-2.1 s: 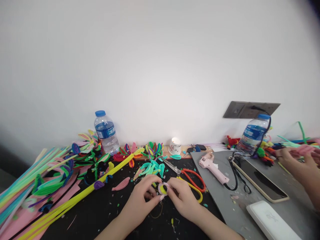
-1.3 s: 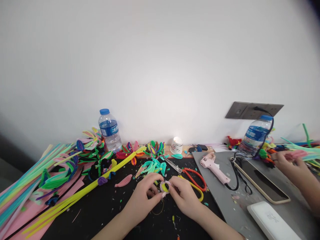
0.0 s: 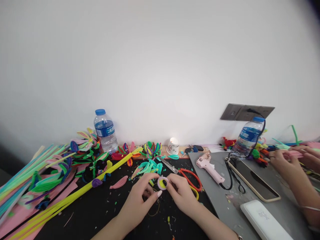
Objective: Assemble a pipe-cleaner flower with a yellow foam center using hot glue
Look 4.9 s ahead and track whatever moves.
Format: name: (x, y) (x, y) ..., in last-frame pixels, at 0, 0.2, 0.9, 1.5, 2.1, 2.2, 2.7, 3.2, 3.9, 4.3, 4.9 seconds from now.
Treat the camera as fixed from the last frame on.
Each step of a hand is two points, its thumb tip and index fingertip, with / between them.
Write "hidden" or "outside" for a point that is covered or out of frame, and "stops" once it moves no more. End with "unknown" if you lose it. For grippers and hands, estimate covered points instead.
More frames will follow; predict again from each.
round pink flower center with yellow middle: (162, 183) (164, 181) (165, 180) (165, 179) (165, 179) (166, 178) (171, 172) (163, 185) (153, 177) stops
long yellow pipe cleaner: hidden hidden hidden hidden (79, 195) (83, 191) (109, 196) (105, 198) stops
pink hot glue gun: (209, 167) (209, 167) (209, 167) (209, 167) (209, 167) (209, 167) (209, 167) (209, 167) (209, 167) (208, 165) (198, 159)
left hand: (158, 191)/(160, 179) (152, 183)/(155, 177) (122, 165)/(122, 166) (120, 163)/(123, 159) (123, 161)/(128, 160) (123, 162)/(131, 159) (144, 181)/(156, 174) (156, 185)/(157, 173) (151, 175)/(145, 170) (150, 175)/(146, 170) (151, 177)/(148, 171)
right hand: (165, 181)/(170, 191) (167, 180)/(171, 190) (169, 178)/(175, 187) (169, 178)/(175, 188) (169, 178)/(174, 188) (170, 178)/(174, 188) (174, 172)/(177, 183) (165, 183)/(168, 192) (201, 157)/(201, 162) (210, 173)/(214, 165) (192, 161)/(192, 160)

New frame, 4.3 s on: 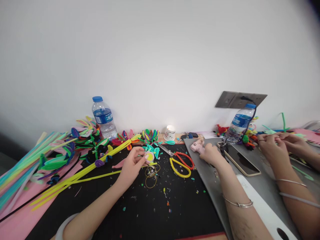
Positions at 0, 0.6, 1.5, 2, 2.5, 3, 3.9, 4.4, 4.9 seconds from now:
pink hot glue gun: (201, 147) (191, 140) (176, 154) stops
left hand: (148, 155)/(144, 152) (148, 157)/(146, 153) (151, 159)/(149, 156) (151, 159)/(149, 156) (151, 159)/(149, 156) (151, 159)/(149, 156) (150, 158)/(148, 155) (149, 157)/(148, 155) (148, 156)/(146, 153)
right hand: (202, 155)/(206, 148) (186, 144)/(186, 143) (172, 157)/(172, 162) stops

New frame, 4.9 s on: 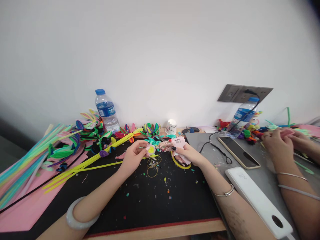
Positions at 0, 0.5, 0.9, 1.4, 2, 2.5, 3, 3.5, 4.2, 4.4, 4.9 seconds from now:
right hand: (173, 149)/(174, 155) (172, 150)/(173, 154) (172, 150)/(167, 150) (173, 149)/(175, 154) (173, 149)/(175, 154) (172, 148)/(175, 153) (173, 148)/(175, 154) (173, 149)/(174, 153) (171, 150)/(171, 153) (170, 152)/(172, 157) (172, 149)/(168, 149)

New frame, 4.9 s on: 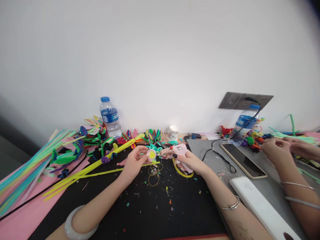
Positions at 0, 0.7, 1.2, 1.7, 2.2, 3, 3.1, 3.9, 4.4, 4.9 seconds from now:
round pink flower center with yellow middle: (152, 155) (155, 160) (155, 160) (156, 161) (155, 160) (149, 153) stops
long yellow pipe cleaner: (114, 171) (114, 171) (114, 171) (114, 171) (114, 171) (114, 171) (114, 171) (121, 170) (154, 157) (225, 186)
pink hot glue gun: (179, 152) (180, 152) (180, 152) (180, 152) (187, 147) (199, 146) (204, 149) stops
left hand: (151, 154)/(148, 151) (153, 157)/(152, 155) (154, 158)/(153, 156) (155, 159)/(154, 158) (154, 158)/(153, 156) (147, 152)/(146, 149) stops
right hand: (174, 156)/(170, 156) (174, 155)/(170, 155) (174, 156)/(170, 156) (174, 156)/(174, 160) (180, 148)/(182, 155) (199, 146)/(202, 144) (192, 145)/(191, 144) (168, 156)/(166, 156) (183, 144)/(184, 144) (183, 142)/(188, 147)

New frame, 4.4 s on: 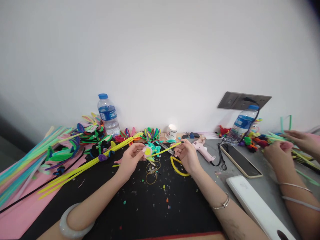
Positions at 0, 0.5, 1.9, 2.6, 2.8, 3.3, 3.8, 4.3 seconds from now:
round pink flower center with yellow middle: (147, 151) (147, 151) (155, 161) (156, 164) (157, 165) (158, 166) stops
long yellow pipe cleaner: (151, 155) (221, 185) (194, 189) (195, 191) stops
left hand: (146, 149)/(144, 147) (146, 149)/(144, 147) (153, 160)/(153, 158) (153, 162)/(154, 161) (154, 162)/(155, 162) (154, 164)/(157, 165) stops
right hand: (181, 142)/(182, 143) (181, 141)/(186, 146) (166, 155)/(170, 164) (164, 161)/(169, 164) (164, 162)/(169, 164) (163, 164)/(168, 166) stops

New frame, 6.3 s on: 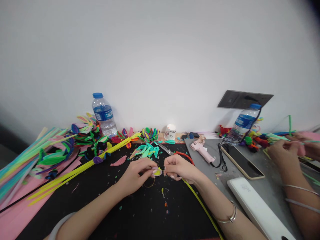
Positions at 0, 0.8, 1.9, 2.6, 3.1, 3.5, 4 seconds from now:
round pink flower center with yellow middle: (158, 172) (156, 171) (149, 158) (151, 159) (153, 161) (154, 164) (155, 165)
long yellow pipe cleaner: (197, 197) (195, 194) (169, 197) (162, 196) (155, 199) (151, 199) (142, 199)
left hand: (153, 169)/(157, 170) (154, 167)/(155, 169) (149, 154)/(146, 154) (151, 156)/(148, 155) (153, 159)/(150, 158) (154, 161)/(152, 160) (154, 160)/(153, 161)
right hand: (164, 171)/(167, 174) (162, 168)/(165, 173) (159, 167)/(158, 170) (155, 172)/(158, 174) (154, 175)/(156, 174) (154, 179)/(154, 177) (153, 177)/(153, 175)

